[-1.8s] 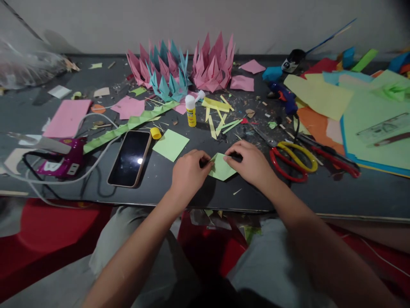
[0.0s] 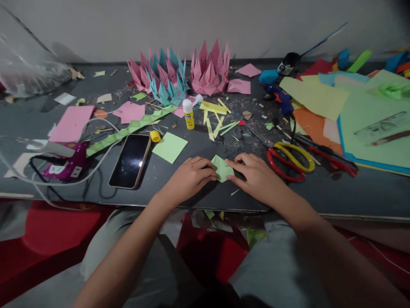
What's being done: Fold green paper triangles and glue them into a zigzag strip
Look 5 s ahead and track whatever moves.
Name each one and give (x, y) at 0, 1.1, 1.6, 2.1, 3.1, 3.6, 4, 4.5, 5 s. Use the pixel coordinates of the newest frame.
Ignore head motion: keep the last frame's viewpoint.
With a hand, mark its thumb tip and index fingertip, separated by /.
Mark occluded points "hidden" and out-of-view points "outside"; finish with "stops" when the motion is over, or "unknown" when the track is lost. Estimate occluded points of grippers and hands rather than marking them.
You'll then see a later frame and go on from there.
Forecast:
left hand: (214, 178)/(216, 180) (222, 197)/(223, 183) (218, 187)/(220, 181) (210, 170)/(208, 167) (209, 184)/(216, 175) (219, 184)/(219, 176) (219, 178)/(217, 177) (214, 172)/(213, 175) (213, 172)/(217, 169)
right hand: (228, 177)/(224, 162) (224, 172)/(222, 168) (227, 166)/(223, 164) (223, 165)/(223, 162) (237, 181)/(223, 174) (228, 179)/(222, 175) (227, 173)/(225, 176) (224, 171)/(226, 175) (225, 170)/(230, 171)

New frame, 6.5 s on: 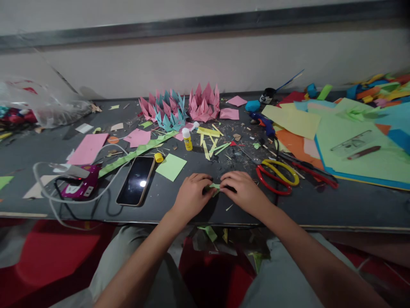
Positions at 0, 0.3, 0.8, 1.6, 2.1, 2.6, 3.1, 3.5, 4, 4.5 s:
light green paper square: (215, 187) (219, 165) (224, 162) stops
light green paper square: (171, 167) (175, 164) (174, 165) (213, 178) (214, 179) (214, 180) (215, 183) (213, 181) (221, 173) (216, 184)
left hand: (214, 189)/(213, 187) (185, 174)/(178, 163) (176, 173)/(179, 173) (214, 182)/(210, 185) (215, 182)/(211, 185) (215, 182)/(211, 185) (218, 193)/(215, 186) (218, 189)/(211, 177) (224, 183)/(217, 173) (219, 192)/(213, 177)
right hand: (222, 188)/(220, 189) (230, 168)/(228, 171) (223, 172)/(221, 168) (221, 181)/(230, 177) (220, 180)/(226, 168) (221, 180)/(226, 169) (221, 185)/(226, 166) (216, 186)/(224, 168) (229, 173)/(239, 156) (220, 189)/(221, 192)

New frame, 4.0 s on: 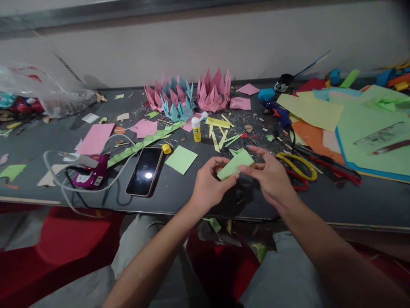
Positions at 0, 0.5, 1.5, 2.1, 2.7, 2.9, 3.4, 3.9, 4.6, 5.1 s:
light green paper square: (235, 164) (228, 176) (234, 174) (229, 183) (229, 187) (228, 188) (229, 189) (230, 189) (230, 190) (230, 193)
left hand: (236, 175)/(229, 165) (231, 185)/(223, 169) (229, 177)/(232, 181) (223, 176)/(221, 183) (217, 180)/(214, 181) (218, 180)/(217, 182) (223, 186)/(227, 182) (224, 189)/(229, 184) (225, 189)/(229, 184) (226, 187)/(230, 180)
right hand: (243, 164)/(253, 147) (232, 181)/(232, 184) (234, 177)/(234, 180) (232, 182)/(226, 179) (235, 179)/(238, 180) (235, 179)/(234, 181) (235, 185)/(228, 184) (235, 186)/(229, 184) (235, 187)/(229, 185) (233, 186)/(233, 188)

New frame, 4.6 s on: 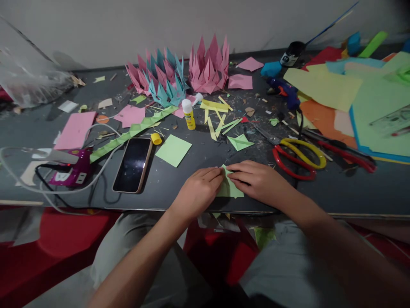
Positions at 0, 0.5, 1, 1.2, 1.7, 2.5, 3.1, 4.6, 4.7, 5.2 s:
light green paper square: (227, 185) (227, 188) (226, 179) (225, 181) (225, 176) (227, 172) (227, 172) (235, 176) stops
left hand: (222, 183)/(226, 177) (223, 181)/(227, 173) (220, 188)/(226, 178) (212, 194)/(221, 182) (216, 192)/(219, 174) (222, 184)/(224, 183) (223, 185)/(224, 182) (232, 186)/(230, 180) (233, 186)/(231, 182) (234, 188)/(233, 185)
right hand: (233, 180)/(227, 178) (231, 179)/(230, 181) (231, 184)/(229, 179) (227, 185)/(229, 178) (232, 188)/(229, 173) (233, 181)/(232, 185) (233, 177)/(238, 181) (241, 175)/(241, 169) stops

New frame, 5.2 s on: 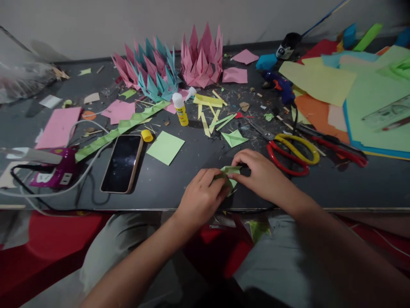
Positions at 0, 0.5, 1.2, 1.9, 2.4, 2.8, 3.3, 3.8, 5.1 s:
light green paper square: (231, 175) (226, 179) (228, 184) (229, 184) (230, 183) (228, 181) (224, 180) (222, 183) (224, 189)
left hand: (228, 187)/(226, 183) (229, 187)/(224, 176) (230, 186)/(226, 172) (229, 186)/(226, 171) (229, 186)/(227, 171) (228, 186)/(225, 168) (228, 186)/(219, 171) (214, 176)/(215, 164) (213, 175)/(218, 176)
right hand: (233, 172)/(235, 170) (232, 176)/(227, 178) (232, 180)/(224, 179) (238, 180)/(225, 178) (239, 180)/(231, 174) (242, 182)/(238, 179) (228, 174)/(229, 171) (223, 173)/(223, 172) (226, 172)/(221, 176)

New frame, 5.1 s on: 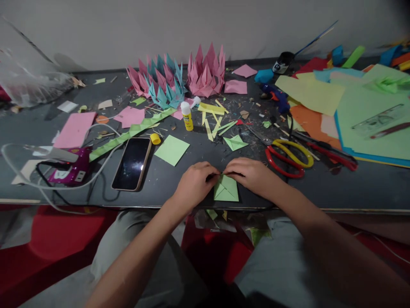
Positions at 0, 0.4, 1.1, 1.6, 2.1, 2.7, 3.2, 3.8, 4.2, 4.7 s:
left hand: (215, 176)/(220, 176) (218, 178)/(218, 179) (214, 181)/(217, 178) (213, 182)/(216, 179) (214, 182)/(217, 178) (215, 183)/(217, 179) (217, 183)/(218, 180) (216, 183)/(217, 181) (217, 184)/(217, 179) (213, 185)/(212, 182)
right hand: (228, 173)/(223, 176) (231, 179)/(225, 182) (230, 178)/(226, 181) (230, 179)/(226, 181) (231, 179)/(226, 181) (231, 179)/(226, 182) (231, 178)/(227, 183) (239, 177)/(237, 180) (221, 195)/(221, 183) (215, 195)/(222, 186)

